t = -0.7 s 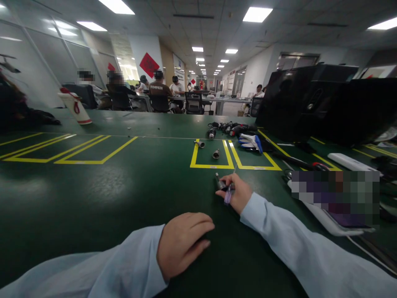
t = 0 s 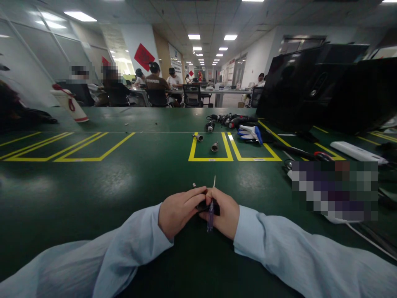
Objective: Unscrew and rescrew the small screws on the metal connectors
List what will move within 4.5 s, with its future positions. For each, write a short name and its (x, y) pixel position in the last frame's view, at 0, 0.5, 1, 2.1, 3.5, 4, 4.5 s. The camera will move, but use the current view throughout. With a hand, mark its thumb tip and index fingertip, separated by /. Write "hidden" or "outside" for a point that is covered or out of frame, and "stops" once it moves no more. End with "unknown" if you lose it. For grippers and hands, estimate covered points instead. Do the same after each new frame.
purple-handled screwdriver: (212, 207) (211, 207) (214, 205) (227, 191) (218, 196) (211, 193) (209, 196)
round metal connector: (200, 197) (192, 190) (191, 188) (186, 178) (189, 179) (189, 180) (187, 182)
left hand: (195, 206)/(206, 199) (196, 202)/(201, 199) (196, 202)/(201, 200) (191, 189)/(190, 175) (193, 188)/(191, 175) (192, 186)/(194, 175) (191, 185)/(192, 178)
right hand: (204, 215)/(209, 206) (205, 217)/(208, 208) (206, 206)/(209, 205) (212, 190)/(214, 202) (208, 196)/(199, 195) (201, 193)/(192, 189) (199, 197)/(190, 193)

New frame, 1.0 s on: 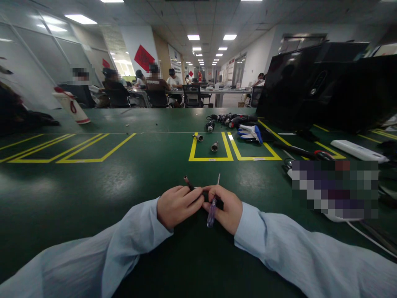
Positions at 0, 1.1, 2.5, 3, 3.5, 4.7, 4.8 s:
purple-handled screwdriver: (214, 204) (227, 190) (218, 195) (211, 192) (209, 195) (204, 201) (205, 201)
round metal connector: (191, 187) (187, 178) (189, 178) (189, 179) (187, 182) stops
left hand: (197, 201)/(201, 200) (192, 188)/(190, 174) (194, 187)/(191, 175) (193, 186)/(194, 175) (191, 184)/(192, 178) stops
right hand: (207, 204)/(210, 203) (212, 189)/(214, 201) (208, 195)/(200, 194) (201, 192)/(193, 188) (199, 196)/(190, 192) (198, 201)/(187, 193) (197, 202)/(186, 194)

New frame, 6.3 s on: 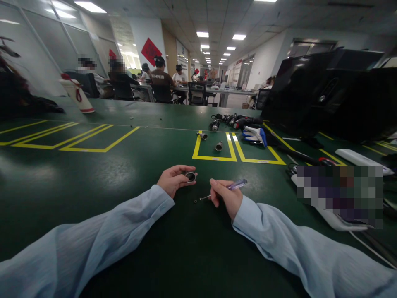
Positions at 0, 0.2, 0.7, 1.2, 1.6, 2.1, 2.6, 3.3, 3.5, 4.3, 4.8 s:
purple-handled screwdriver: (226, 189) (218, 188) (211, 186) (210, 190) stops
right hand: (210, 180)/(212, 199) (205, 185)/(201, 191) (198, 184)/(193, 188) (197, 187)/(190, 189) (196, 189)/(190, 191) unknown

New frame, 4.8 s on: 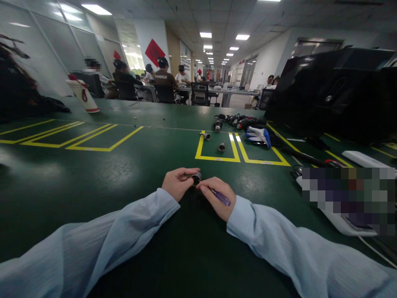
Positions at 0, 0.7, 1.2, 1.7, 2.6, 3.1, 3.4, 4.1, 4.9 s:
purple-handled screwdriver: (215, 192) (216, 191) (223, 188) (223, 192) (217, 192) (216, 194) (216, 195) (215, 197) (216, 201)
round metal connector: (196, 178) (196, 178) (194, 176) (192, 174) (197, 178) (197, 180) (197, 180) (198, 180) (138, 145)
left hand: (197, 181)/(198, 173) (197, 179)/(196, 173) (197, 177)/(195, 173) (196, 177)/(195, 166) (200, 182)/(201, 169) (199, 180)/(201, 172) (199, 180)/(201, 172) (198, 181)/(202, 172) (143, 144)/(142, 137)
right hand: (203, 188)/(195, 191) (205, 187)/(198, 193) (207, 180)/(212, 201) (205, 184)/(214, 205) (205, 186)/(203, 194) (203, 187)/(202, 196) (203, 188)/(201, 196) (203, 189)/(201, 197) (201, 195)/(201, 205)

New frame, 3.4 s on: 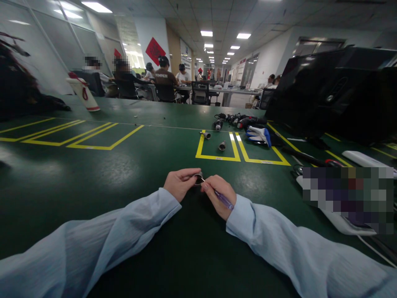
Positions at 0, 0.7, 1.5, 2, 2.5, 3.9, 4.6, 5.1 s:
purple-handled screwdriver: (216, 193) (215, 195) (216, 200) (214, 200) (226, 146) (224, 211) (223, 208) (236, 193)
round metal connector: (198, 178) (199, 178) (139, 143) (129, 147) stops
round metal connector: (222, 147) (222, 147) (222, 147) (222, 147) (223, 145) (211, 192) (207, 181) (202, 178)
left hand: (199, 179)/(202, 170) (198, 179)/(202, 171) (144, 143)/(142, 135) (134, 142)/(117, 130) (207, 217)/(220, 198) (209, 204)/(218, 196) (202, 193)/(211, 191) (201, 187)/(204, 178)
right hand: (203, 186)/(202, 194) (203, 187)/(201, 195) (201, 193)/(201, 203) (200, 194)/(201, 203) (218, 145)/(220, 141) (218, 209)/(217, 206) (216, 204)/(213, 200) (223, 188)/(217, 196)

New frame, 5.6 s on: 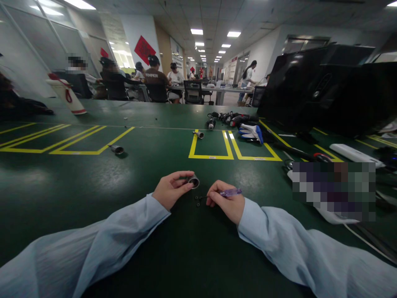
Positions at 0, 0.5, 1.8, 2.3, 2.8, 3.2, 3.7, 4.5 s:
purple-handled screwdriver: (222, 195) (224, 193) (207, 206) (206, 206) (216, 200) (219, 189) (217, 192) (209, 200)
right hand: (211, 194)/(209, 197) (209, 191)/(207, 196) (199, 199)/(194, 199) (199, 200)/(193, 200) (203, 195)/(199, 197) (206, 190)/(207, 195) (206, 195)/(205, 200) (199, 197)/(194, 198)

